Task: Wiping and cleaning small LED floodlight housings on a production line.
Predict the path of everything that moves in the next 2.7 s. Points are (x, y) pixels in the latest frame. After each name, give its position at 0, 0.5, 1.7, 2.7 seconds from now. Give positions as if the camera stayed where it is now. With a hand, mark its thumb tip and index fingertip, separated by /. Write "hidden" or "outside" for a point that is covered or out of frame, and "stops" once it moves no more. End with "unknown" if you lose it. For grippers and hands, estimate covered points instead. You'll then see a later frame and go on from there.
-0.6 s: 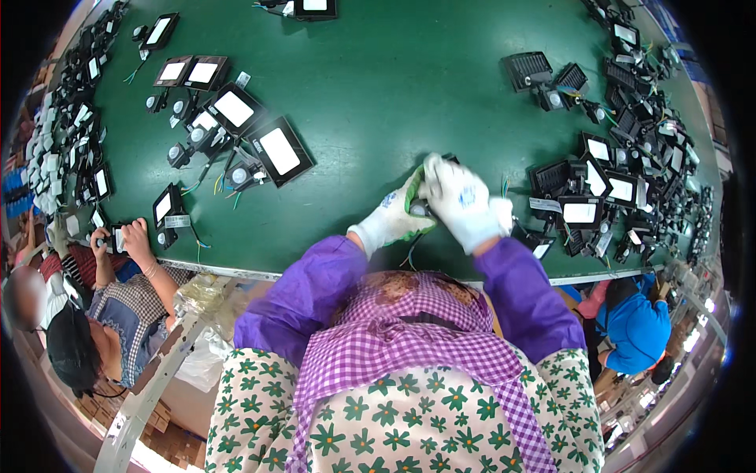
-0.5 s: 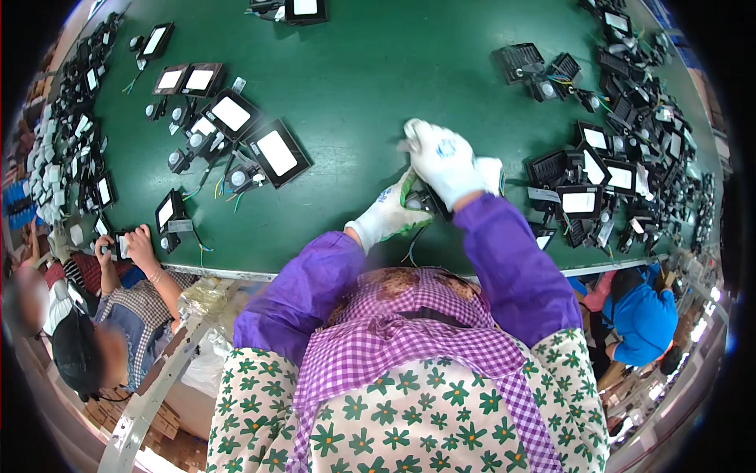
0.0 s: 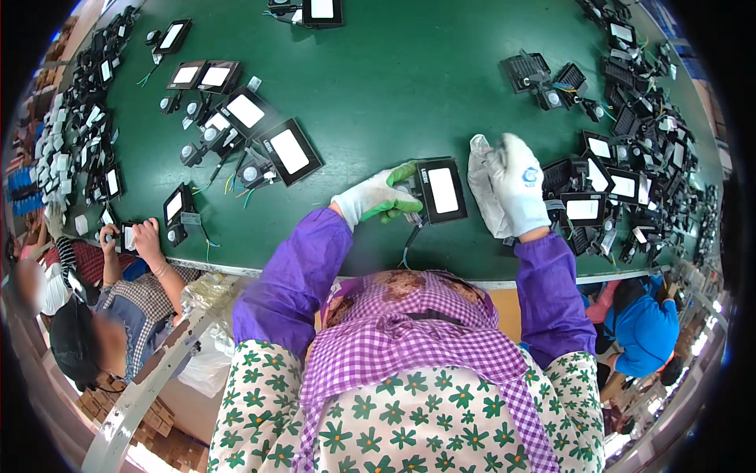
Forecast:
black LED floodlight with sensor: (437, 192) (440, 195) (442, 194) (370, 147)
white wiping cloth: (484, 189) (484, 189) (467, 180) (497, 196)
small grey scrap of film: (493, 154) (448, 172) hidden hidden
left hand: (417, 209)/(417, 169) (424, 213)/(431, 169) (426, 215)/(433, 169) (350, 163)/(348, 107)
right hand: (487, 154)/(497, 140) (449, 164)/(457, 180) (469, 178)/(475, 167) (473, 178)/(481, 170)

